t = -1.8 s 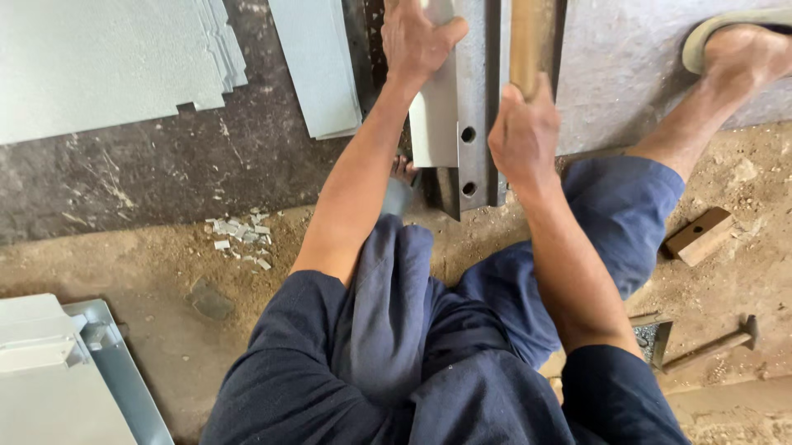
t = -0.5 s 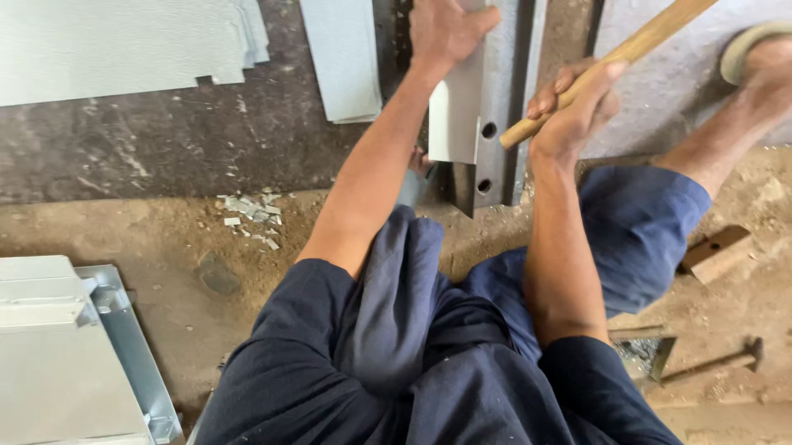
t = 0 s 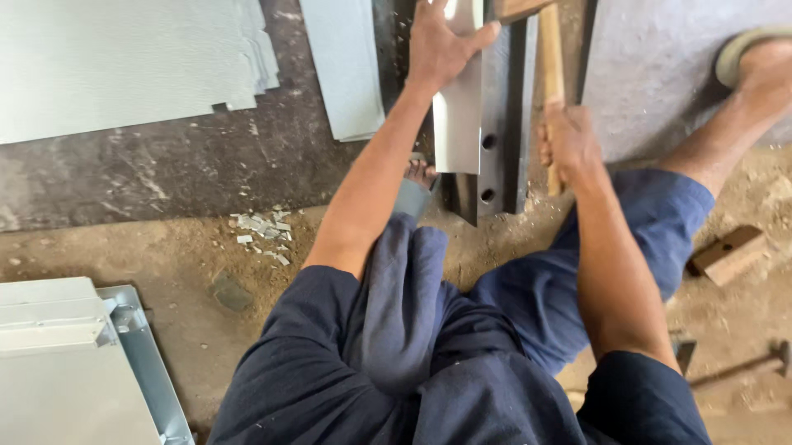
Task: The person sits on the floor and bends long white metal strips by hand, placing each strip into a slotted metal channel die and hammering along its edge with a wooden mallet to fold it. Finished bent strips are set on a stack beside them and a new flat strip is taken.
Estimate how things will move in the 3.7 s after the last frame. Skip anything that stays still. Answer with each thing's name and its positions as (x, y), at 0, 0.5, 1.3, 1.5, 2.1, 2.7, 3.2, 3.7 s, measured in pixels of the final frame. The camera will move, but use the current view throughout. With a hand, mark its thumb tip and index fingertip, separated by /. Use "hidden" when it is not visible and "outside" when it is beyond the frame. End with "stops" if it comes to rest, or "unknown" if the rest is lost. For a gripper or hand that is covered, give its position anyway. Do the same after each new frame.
wooden mallet: (552, 56) (513, 83) (559, 53) (534, 79) (534, 130) (595, 179) (543, 154) (581, 139)
long white metal strip: (459, 80) (452, 84) (449, 56) (456, 76) (460, 103) (460, 114) (460, 105) (461, 100)
left hand: (497, 26)/outside (467, 65)/(439, 1) (461, 133)/(451, 37) (463, 134)/(453, 40) (459, 134)/(444, 64) (464, 133)/(447, 95) (466, 132)/(453, 76) (469, 130)/(459, 66)
right hand: (546, 93)/(539, 126) (473, 137)/(485, 157) (529, 121)/(527, 143) (520, 155)/(519, 160) (526, 198)/(524, 212) (556, 233)/(539, 250) (534, 218)/(523, 238) (551, 184)/(534, 197)

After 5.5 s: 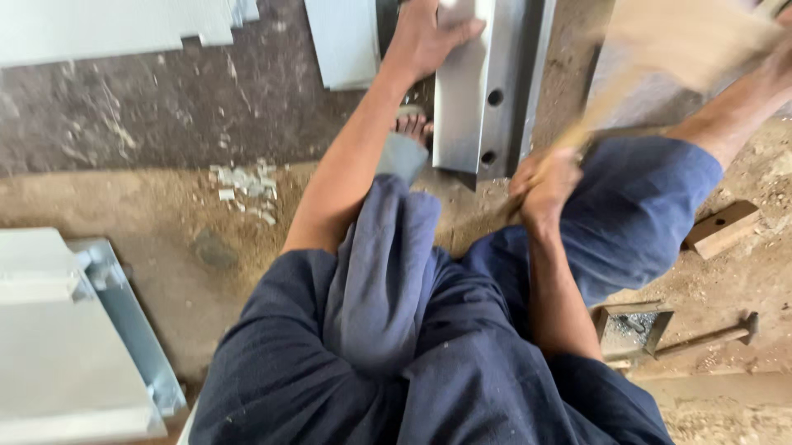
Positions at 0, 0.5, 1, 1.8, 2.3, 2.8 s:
wooden mallet: (616, 89) (668, 61) (556, 25) outside outside outside
long white metal strip: (462, 68) (464, 69) (468, 47) (468, 71) (467, 85) (469, 78)
left hand: (479, 26)/outside (480, 30)/(462, 2) (478, 92)/outside outside outside outside
right hand: (558, 150)/(536, 164) (618, 113)/(575, 127) (531, 108)/(522, 130) (574, 63)/(561, 88) (597, 43)/(579, 71) (610, 51)/(575, 76)

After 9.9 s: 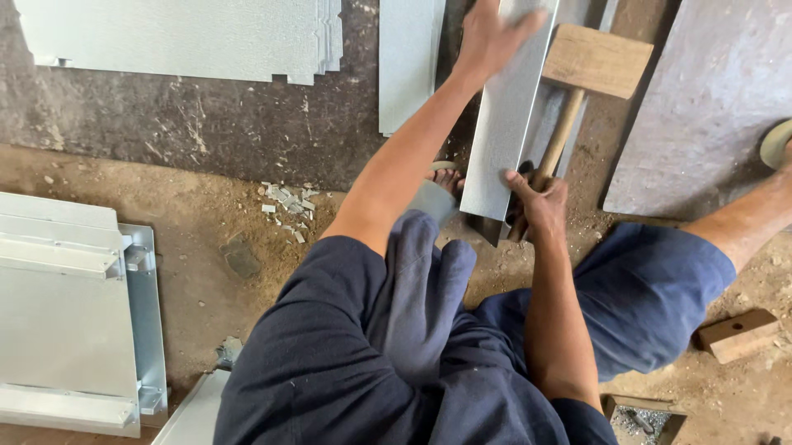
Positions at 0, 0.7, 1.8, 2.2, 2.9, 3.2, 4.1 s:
wooden mallet: (573, 105) (564, 78) (603, 252) (612, 284) (632, 249) (553, 196) (654, 247)
long white metal strip: (514, 87) outside (499, 144) (498, 139) (496, 131) stops
left hand: (539, 28)/outside (499, 129)/(495, 91) (492, 122)/(480, 128) (492, 118)/(484, 116) (489, 117)/(488, 99) (487, 115)/(487, 95) (491, 109)/(490, 106)
right hand: (508, 175)/(518, 192) (514, 135)/(520, 129) (536, 268)/(527, 274) (535, 266)/(526, 270) (544, 254)/(532, 263) (532, 249)/(525, 256) (553, 256)/(541, 258)

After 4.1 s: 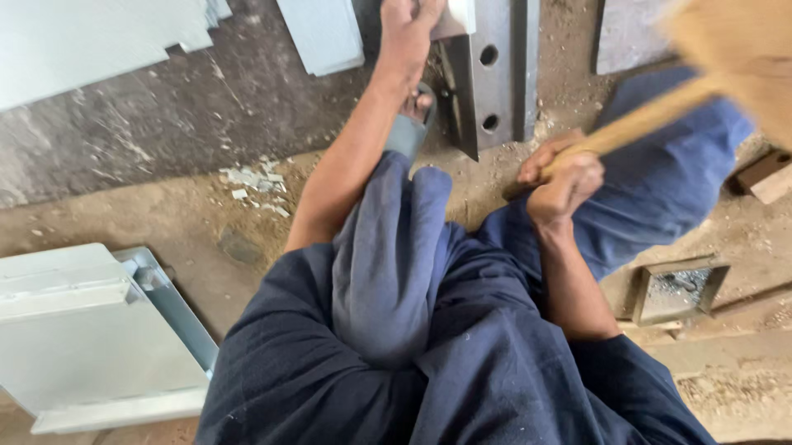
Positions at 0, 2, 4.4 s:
wooden mallet: (681, 99) outside outside
long white metal strip: (455, 16) outside outside
right hand: (558, 147)/(545, 153) outside outside

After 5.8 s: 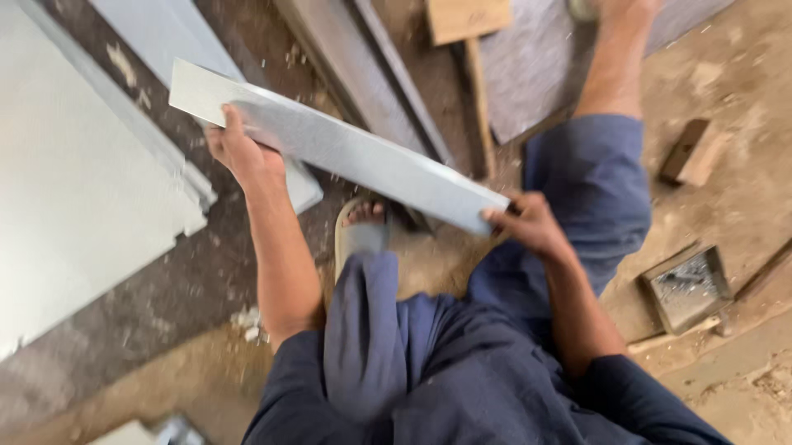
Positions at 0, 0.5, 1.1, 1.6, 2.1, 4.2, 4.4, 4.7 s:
wooden mallet: (474, 59) (474, 59) (474, 59) (483, 43) (428, 28) (472, 147) (452, 161) (487, 127)
long white metal strip: (340, 148) (370, 204) (372, 119) (337, 83) (348, 95) (377, 145) (378, 146) (369, 129)
left hand: (225, 103)/(217, 89) (241, 190)/(246, 184) (321, 55)/(317, 62) (350, 93)/(306, 39) (360, 109)/(308, 39) (349, 113)/(337, 117) (355, 112)/(340, 115) (358, 106)/(343, 94)
right hand: (488, 211)/(487, 205) (501, 216)/(508, 220) (409, 177)/(412, 160) (476, 93)/(483, 97) (441, 91)/(432, 112) (478, 205)/(475, 227) (474, 225)/(481, 242) (492, 196)/(483, 219)

